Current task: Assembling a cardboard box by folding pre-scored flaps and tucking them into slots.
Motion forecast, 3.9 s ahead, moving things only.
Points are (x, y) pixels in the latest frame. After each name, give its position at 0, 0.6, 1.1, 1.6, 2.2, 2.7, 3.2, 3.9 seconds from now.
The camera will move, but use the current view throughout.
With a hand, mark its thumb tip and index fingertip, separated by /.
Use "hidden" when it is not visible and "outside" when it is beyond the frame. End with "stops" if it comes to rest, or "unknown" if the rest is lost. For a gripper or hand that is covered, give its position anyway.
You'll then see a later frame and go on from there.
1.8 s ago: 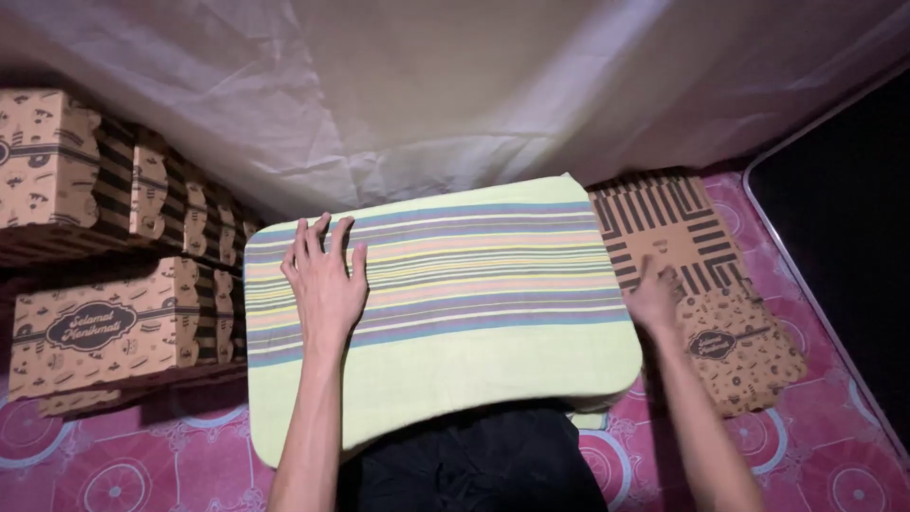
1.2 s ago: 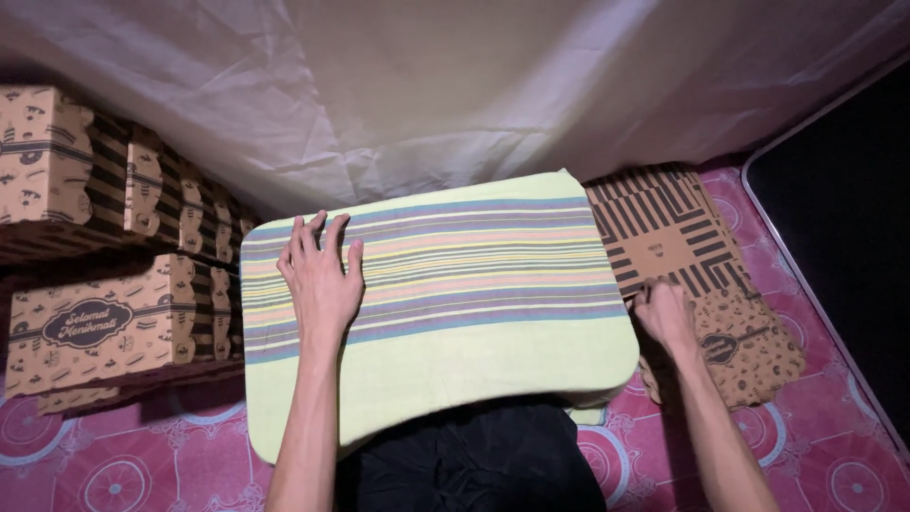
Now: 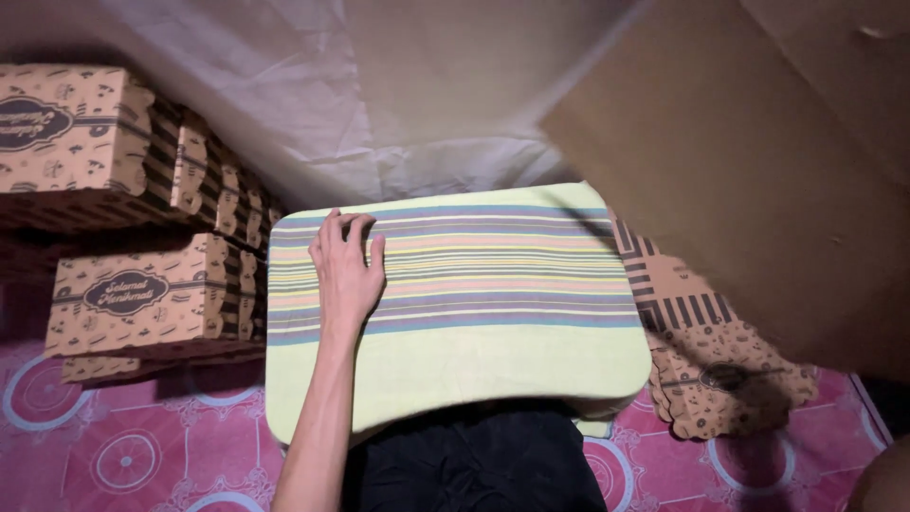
printed cardboard box blank with scalloped lid: (782, 192) hidden hidden hidden (447, 342) (461, 294) hidden hidden
printed cardboard box blank with scalloped lid: (659, 279) (467, 279) (462, 277) (467, 276) (470, 273) (501, 253) (476, 279) (474, 279)
left hand: (382, 238)/(374, 223) (318, 232)/(328, 206) (317, 234)/(328, 208) (318, 231)/(329, 206) (319, 231)/(327, 205) (341, 260)/(351, 221) (336, 243)/(345, 227) (334, 242)/(343, 225)
right hand: (866, 327)/(854, 321) (490, 375)/(482, 353) (426, 380)/(421, 342) (422, 387)/(413, 342) (463, 346)/(459, 330) (509, 297)/(507, 289) (491, 372)/(480, 350) (518, 351)/(509, 351)

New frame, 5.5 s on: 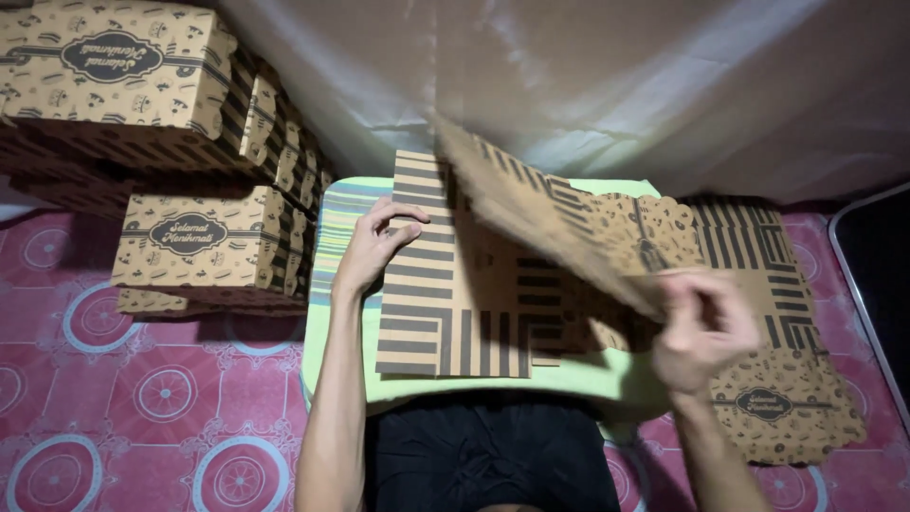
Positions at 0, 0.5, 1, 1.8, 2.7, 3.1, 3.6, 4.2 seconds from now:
printed cardboard box blank with scalloped lid: (515, 282) (529, 271) (530, 273) (533, 274) (536, 265) (582, 221) (521, 287) (534, 295)
printed cardboard box blank with scalloped lid: (583, 235) (768, 272) outside (740, 328) (744, 319) stops
left hand: (422, 230)/(426, 221) (415, 224)/(419, 215) (415, 225)/(418, 213) (418, 222)/(420, 211) (408, 216)/(388, 167) (343, 212)/(326, 198) (372, 340)/(386, 331) (399, 369)/(431, 358)

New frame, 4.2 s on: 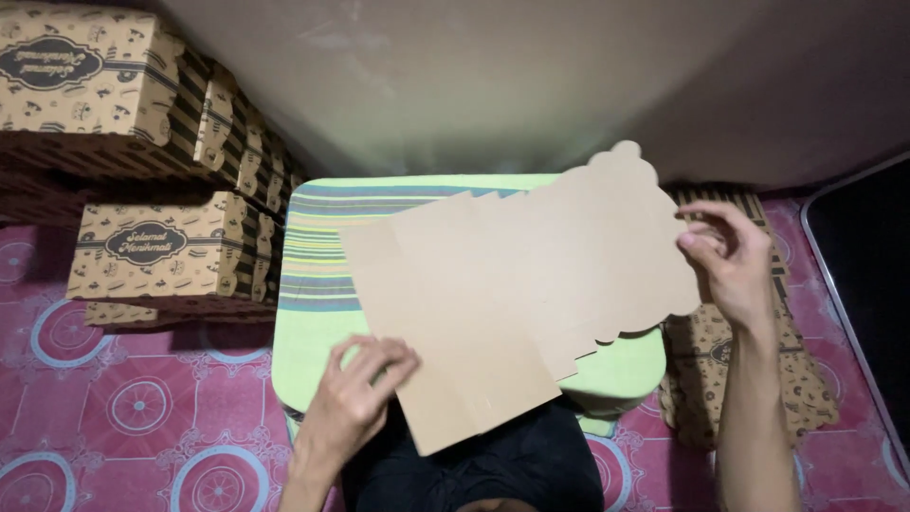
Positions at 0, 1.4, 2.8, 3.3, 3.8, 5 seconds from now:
printed cardboard box blank with scalloped lid: (519, 292) (456, 202) (459, 187) (460, 189) (456, 191) (455, 182)
left hand: (386, 370)/(418, 358) (438, 342)/(461, 301) (464, 292)/(464, 250) (415, 265)/(392, 241) (395, 271)/(381, 257) (424, 297)/(412, 281)
right hand: (681, 239)/(685, 209) (563, 313)/(539, 302) (483, 283)/(467, 241) (481, 286)/(466, 242) (487, 294)/(470, 247) (548, 255)/(551, 257)

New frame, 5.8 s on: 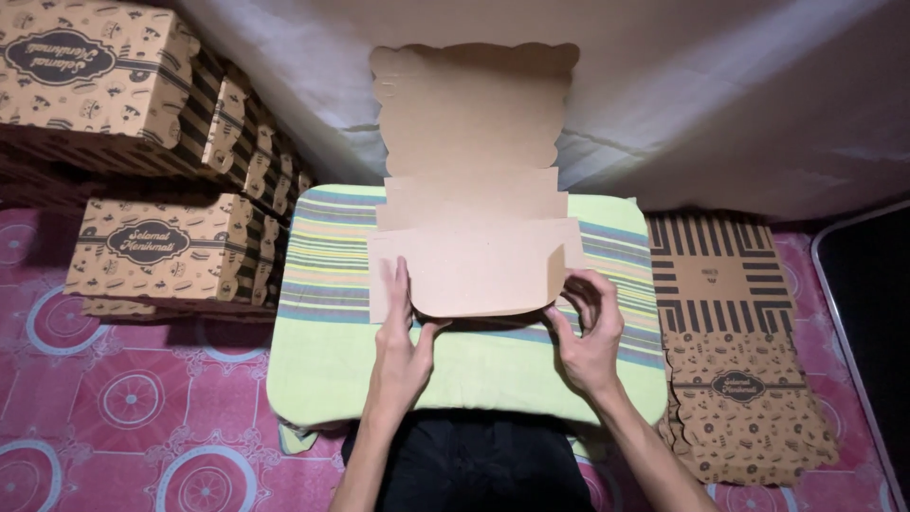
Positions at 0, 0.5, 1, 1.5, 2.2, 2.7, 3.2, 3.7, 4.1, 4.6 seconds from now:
left hand: (436, 323)/(395, 260) (424, 326)/(417, 281) (425, 326)/(418, 323) (440, 328)/(423, 285) (430, 318)/(403, 282) (426, 324)/(398, 271) (446, 321)/(419, 310) (449, 327)/(417, 309) (418, 335)/(431, 318) (419, 334)/(433, 316)
right hand: (543, 308)/(572, 270) (542, 313)/(560, 277) (547, 323)/(570, 269) (550, 328)/(576, 269) (575, 322)/(562, 326) (545, 308)/(565, 280) (539, 313)/(556, 282) (537, 314)/(548, 294) (544, 321)/(542, 304) (540, 319)/(539, 315)

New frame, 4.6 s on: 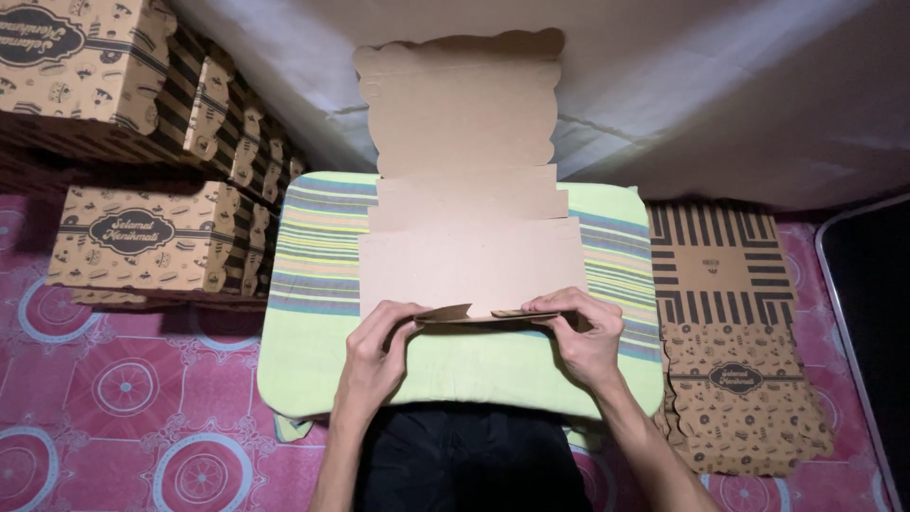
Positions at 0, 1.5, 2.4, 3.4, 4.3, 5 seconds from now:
printed cardboard box blank with scalloped lid: (466, 196) (467, 213) (477, 235) stops
left hand: (412, 327)/(427, 308) (423, 339)/(385, 286) (446, 350)/(444, 306) (502, 328)/(465, 274) (443, 329)/(448, 294) (404, 395)/(390, 339)
right hand: (536, 311)/(535, 307) (558, 317)/(583, 259) (554, 382)/(590, 299) (482, 360)/(506, 281) (529, 342)/(531, 295) (584, 377)/(581, 321)

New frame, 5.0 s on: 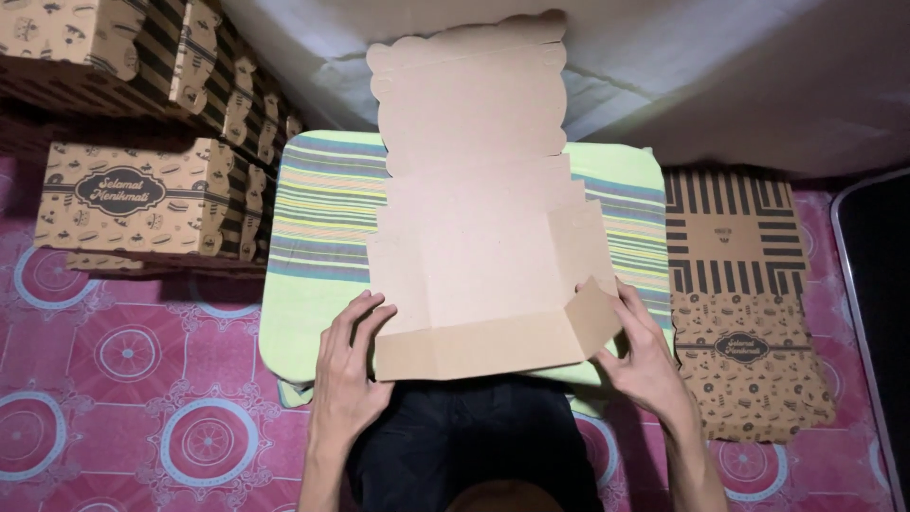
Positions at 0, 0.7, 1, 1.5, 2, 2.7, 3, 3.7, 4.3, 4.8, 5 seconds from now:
left hand: (405, 363)/(392, 307) (384, 367)/(400, 351) (383, 356)/(389, 336) (411, 350)/(407, 331) (463, 355)/(432, 309) (456, 335)/(442, 301) (460, 336)/(423, 292) (424, 321)/(374, 274) (434, 322)/(381, 273) stops
right hand: (589, 349)/(589, 292) (576, 368)/(588, 305) (588, 353)/(597, 292) (585, 347)/(593, 299) (591, 314)/(591, 307) (592, 299)/(627, 247) (486, 341)/(474, 300) (464, 342)/(437, 300) (465, 343)/(440, 314) (467, 347)/(436, 309) (468, 350)/(441, 327)

